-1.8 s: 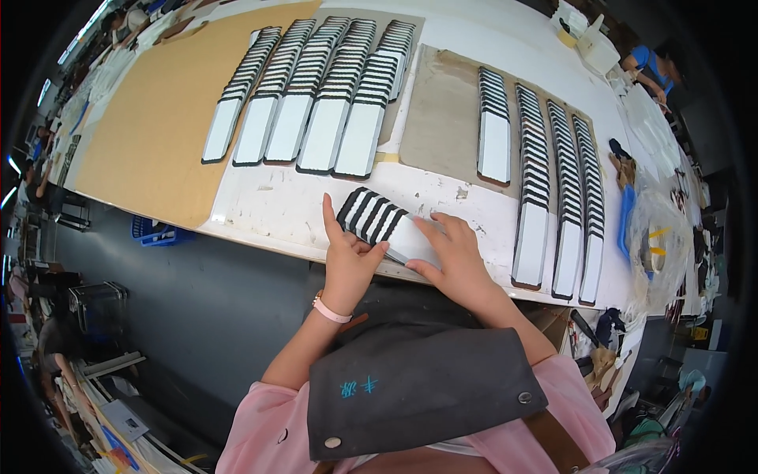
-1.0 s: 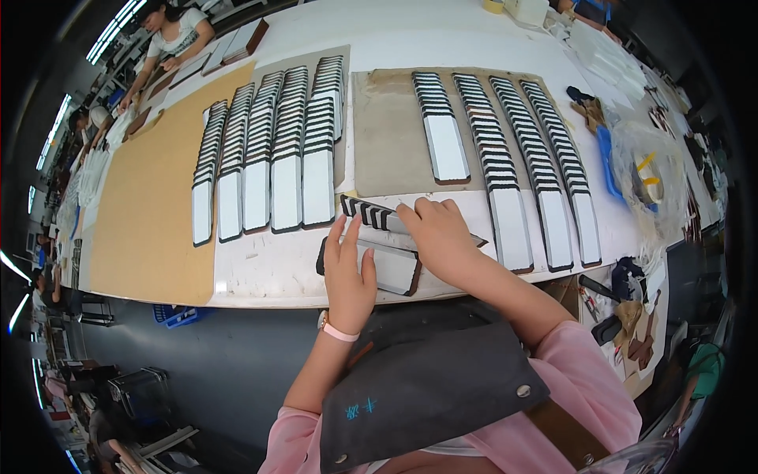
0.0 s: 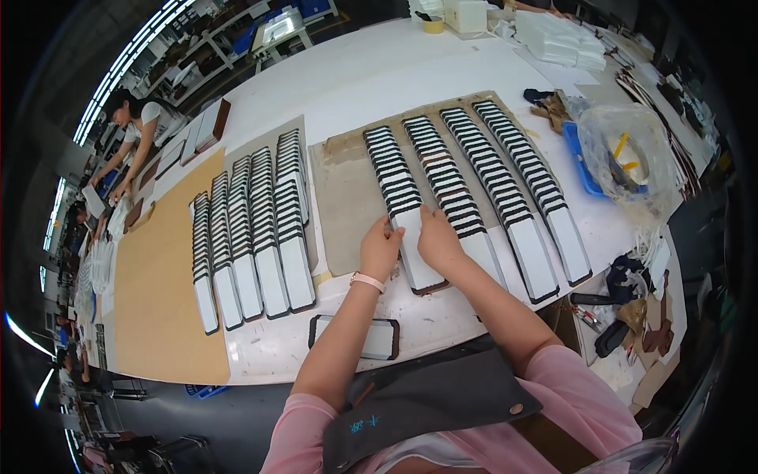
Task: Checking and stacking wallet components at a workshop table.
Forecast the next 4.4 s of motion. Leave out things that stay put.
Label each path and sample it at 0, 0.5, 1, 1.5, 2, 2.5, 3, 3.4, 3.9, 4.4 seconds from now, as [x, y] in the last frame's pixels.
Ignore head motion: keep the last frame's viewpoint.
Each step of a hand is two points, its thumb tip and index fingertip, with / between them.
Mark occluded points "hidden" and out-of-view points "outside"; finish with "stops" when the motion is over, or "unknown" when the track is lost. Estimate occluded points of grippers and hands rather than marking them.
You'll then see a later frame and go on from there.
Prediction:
left hand: [401, 230]/[389, 219] [398, 226]/[386, 215] [402, 239]/[392, 224] [341, 279]/[338, 266] [325, 309]/[322, 297] [303, 337]/[296, 323] [385, 223]/[385, 214] [395, 222]/[391, 222] stops
right hand: [423, 230]/[427, 206] [423, 233]/[426, 210] [414, 262]/[423, 240] [393, 232]/[411, 187] [397, 225]/[415, 182] [405, 234]/[417, 197] [433, 210]/[431, 196] [432, 221]/[428, 205] [427, 224]/[426, 203] [422, 226]/[429, 205]

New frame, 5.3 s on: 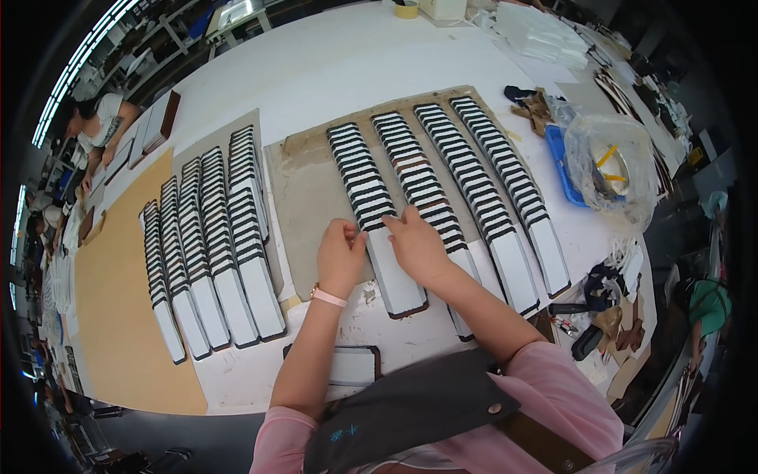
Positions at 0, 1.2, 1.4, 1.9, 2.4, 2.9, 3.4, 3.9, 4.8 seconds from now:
fanned bunch of white black-edged wallet panels: [339, 365] [324, 358] [322, 361] [322, 360] [323, 358] [324, 357] stops
left hand: [363, 235]/[354, 230] [289, 385]/[284, 376] [291, 378]/[286, 368] [292, 373]/[289, 364] [293, 366]/[290, 366] [293, 366]/[292, 369] [297, 366]/[298, 367] [293, 367]/[290, 360] [297, 367]/[290, 360]
right hand: [394, 239]/[392, 216] [344, 375]/[327, 349] [349, 374]/[331, 350] [357, 372]/[338, 348] [354, 373]/[334, 349] [352, 374]/[333, 345] [361, 372]/[339, 346] unknown

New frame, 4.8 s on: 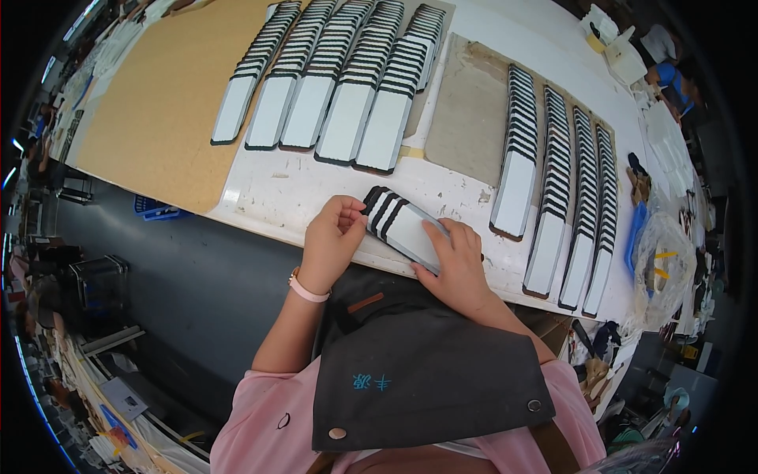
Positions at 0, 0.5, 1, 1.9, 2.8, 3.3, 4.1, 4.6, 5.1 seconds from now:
fanned bunch of white black-edged wallet panels: [410, 229] [416, 233] [416, 233] [417, 233] [419, 235] [418, 236] [418, 235] [415, 233] [437, 219]
left hand: [362, 220]/[359, 209] [359, 213]/[361, 200] [361, 221]/[360, 207] [363, 219]/[361, 208] [377, 225]/[378, 211] [356, 218]/[355, 204] [357, 213]/[354, 204] [376, 230]/[356, 186] [413, 232]/[414, 208]
right hand: [419, 267]/[429, 224] [426, 272]/[439, 229] [427, 270]/[438, 227] [424, 272]/[436, 224] [421, 268]/[432, 219] [421, 269]/[430, 223] [420, 269]/[430, 224] [423, 253]/[438, 208] [451, 215]/[445, 190]

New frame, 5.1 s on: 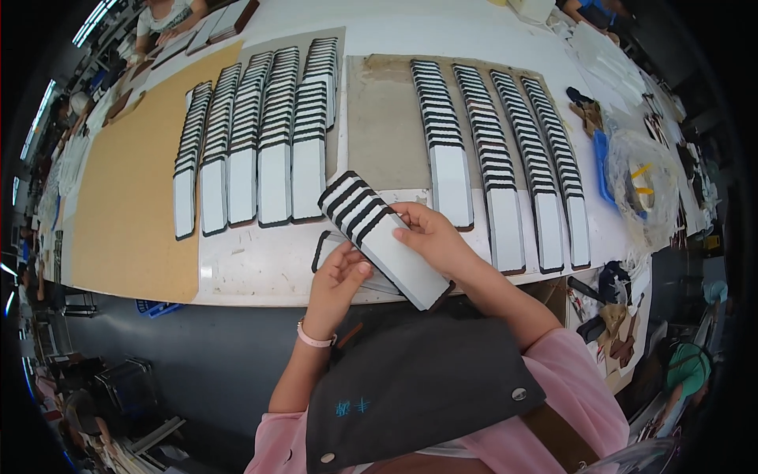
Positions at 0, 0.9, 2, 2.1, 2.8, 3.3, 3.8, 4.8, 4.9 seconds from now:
fanned bunch of white black-edged wallet panels: [385, 242] [384, 106] stops
left hand: [363, 263]/[359, 239] [369, 108]/[362, 100] [362, 109]/[355, 106] [364, 108]/[358, 106] [347, 368]/[369, 360] outside outside/[440, 469] [280, 281]/[256, 260] [279, 280]/[254, 260]
right hand: [394, 233]/[382, 213] [395, 102]/[395, 89] [382, 104]/[388, 94] [385, 104]/[391, 95] [423, 225]/[422, 206] [384, 288]/[379, 247] [393, 272]/[388, 242] [390, 257]/[383, 242] [390, 257]/[382, 244]

